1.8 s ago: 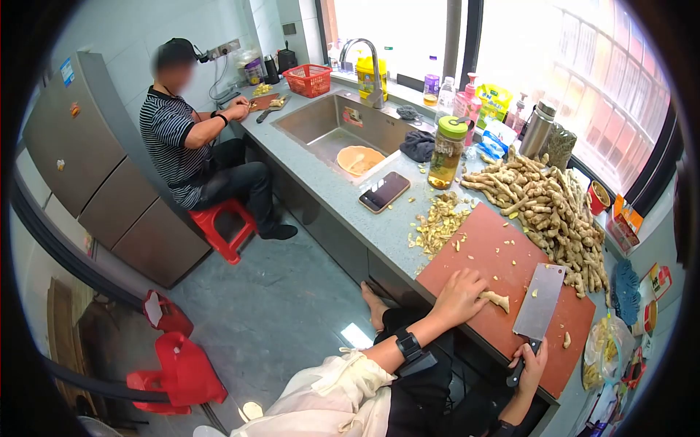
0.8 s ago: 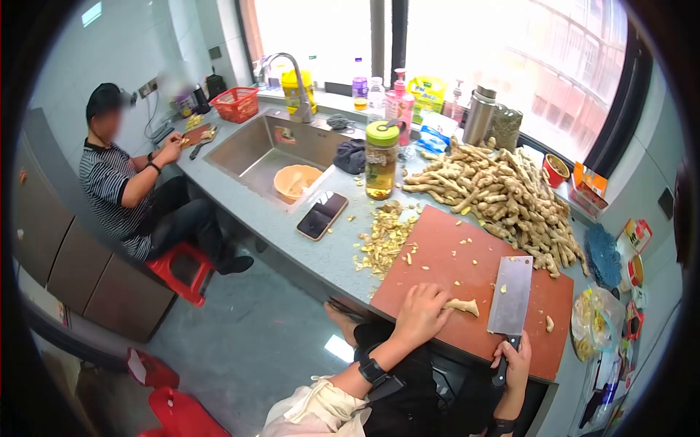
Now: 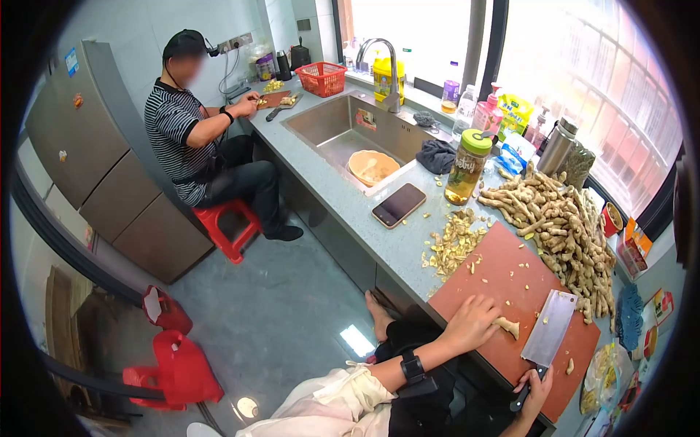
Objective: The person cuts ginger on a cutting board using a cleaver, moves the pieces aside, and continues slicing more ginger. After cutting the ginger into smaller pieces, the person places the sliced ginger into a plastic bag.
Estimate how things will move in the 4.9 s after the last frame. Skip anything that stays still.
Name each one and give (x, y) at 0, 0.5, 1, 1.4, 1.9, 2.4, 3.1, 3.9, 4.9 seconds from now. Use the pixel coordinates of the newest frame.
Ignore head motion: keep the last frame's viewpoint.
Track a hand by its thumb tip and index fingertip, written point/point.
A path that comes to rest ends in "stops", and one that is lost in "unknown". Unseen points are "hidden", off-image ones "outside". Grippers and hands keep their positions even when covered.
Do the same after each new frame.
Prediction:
left hand: (495, 326)/(496, 315) (495, 326)/(496, 315) (496, 326)/(497, 315) (496, 326)/(498, 315) (499, 324)/(500, 311) (490, 291)/(493, 268) (503, 299)/(509, 282) (484, 275)/(496, 255) (519, 272)/(525, 247)

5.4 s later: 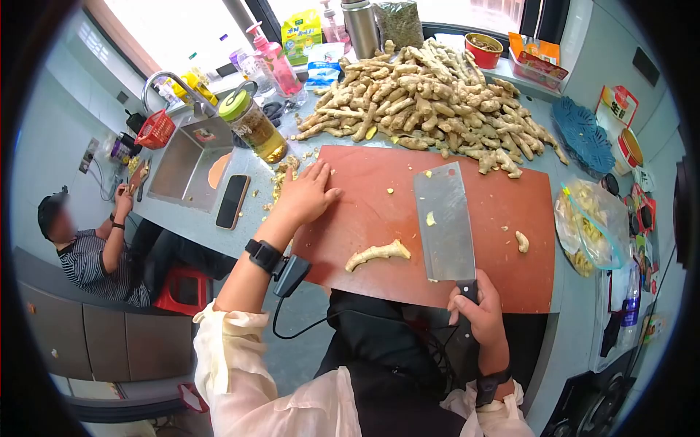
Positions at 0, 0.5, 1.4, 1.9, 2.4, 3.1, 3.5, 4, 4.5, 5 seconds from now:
steel cleaver with black handle: (447, 234) (468, 234) (462, 235) (462, 237) (459, 235) (416, 232) (404, 234) (398, 224) (401, 224) (394, 217)
right hand: (455, 298)/(453, 277) (472, 290)/(470, 275) (471, 290)/(467, 272) (470, 289)/(466, 272) (472, 277)/(472, 259) (445, 295)/(448, 269) (435, 291)/(440, 264) (421, 276)/(433, 259) (424, 279)/(436, 257) (416, 270)/(429, 251)

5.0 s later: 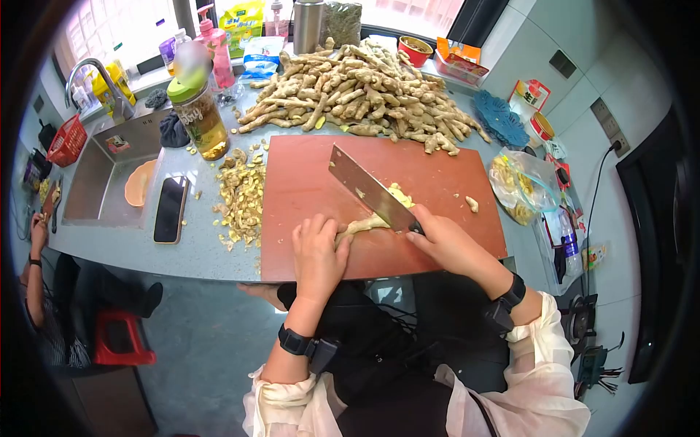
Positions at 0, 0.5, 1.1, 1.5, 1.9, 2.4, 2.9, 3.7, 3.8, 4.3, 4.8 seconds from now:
steel cleaver with black handle: (374, 193) (385, 206) (385, 197) (384, 205) (367, 195) (384, 205) (375, 200) (391, 201) (389, 202) (377, 197) (387, 200)
right hand: (407, 237)/(412, 219) (418, 250)/(425, 233) (421, 242)/(427, 224) (423, 248)/(431, 231) (403, 238)/(408, 222) (423, 247)/(430, 230) (410, 243)/(417, 227) (425, 247)/(429, 231) (424, 250)/(428, 233) (410, 242)/(419, 228) (417, 242)/(424, 228)

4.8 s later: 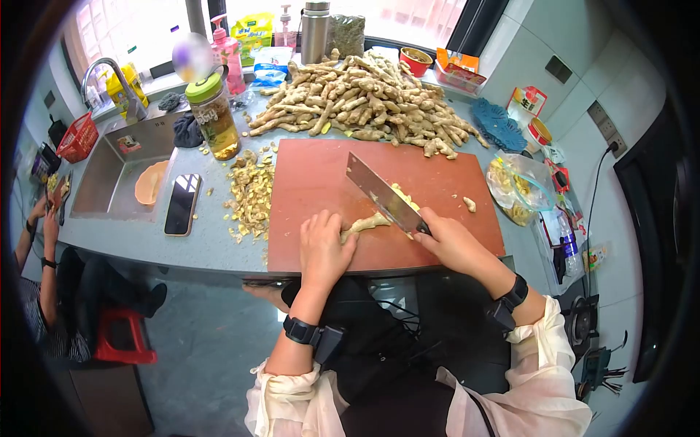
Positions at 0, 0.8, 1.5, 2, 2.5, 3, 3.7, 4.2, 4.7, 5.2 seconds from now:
steel cleaver with black handle: (387, 197) (385, 197) (373, 200) (375, 187) (380, 201) (381, 194) (385, 203) (370, 193) (382, 200) (378, 200)
right hand: (415, 236)/(423, 223) (420, 240)/(424, 223) (411, 241)/(416, 227) (409, 229)/(414, 213) (414, 242)/(419, 228) (415, 237)/(414, 211) (423, 240)/(417, 219) (405, 233)/(407, 217) (420, 242)/(423, 226) (417, 241)/(423, 226)

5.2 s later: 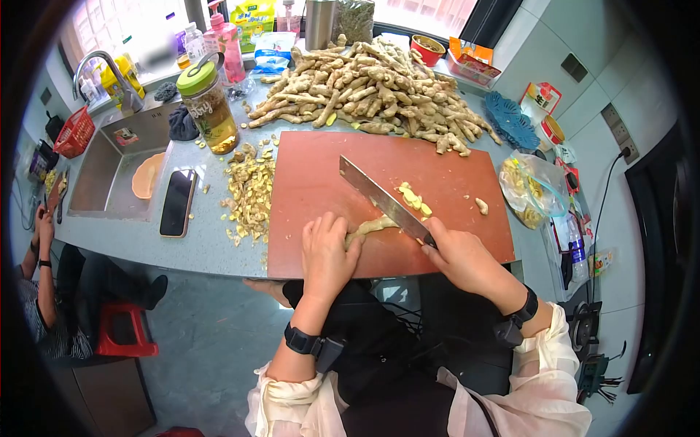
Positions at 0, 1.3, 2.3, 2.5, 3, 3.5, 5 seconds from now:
right hand: (427, 250)/(434, 234) (418, 232)/(415, 218) (421, 258)/(425, 236) (421, 259)/(424, 234) (424, 258)/(426, 238) (420, 260)/(423, 233) (412, 244)/(419, 231)

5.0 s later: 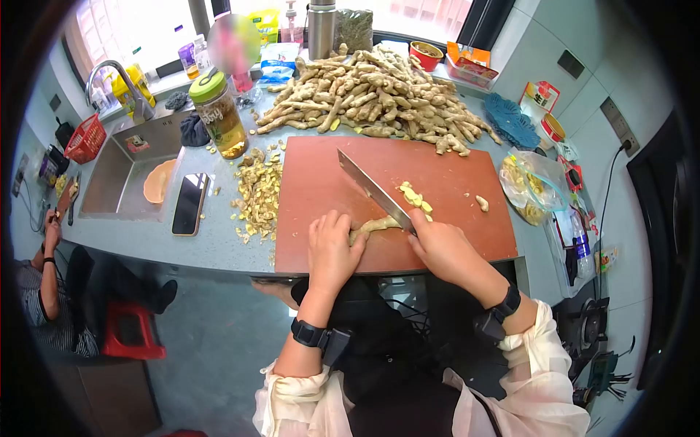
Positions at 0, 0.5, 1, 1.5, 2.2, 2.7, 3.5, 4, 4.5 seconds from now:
steel cleaver with black handle: (377, 194) (398, 213) (407, 192) (402, 204) (393, 204) (389, 199) (379, 189) (399, 201) (389, 196)
right hand: (413, 237)/(420, 225) (432, 258)/(440, 246) (432, 234)/(437, 225) (435, 252)/(438, 232) (431, 251)/(438, 237) (424, 243)/(432, 230) (411, 232)/(417, 217) (433, 248)/(440, 235) (420, 242)/(428, 229)

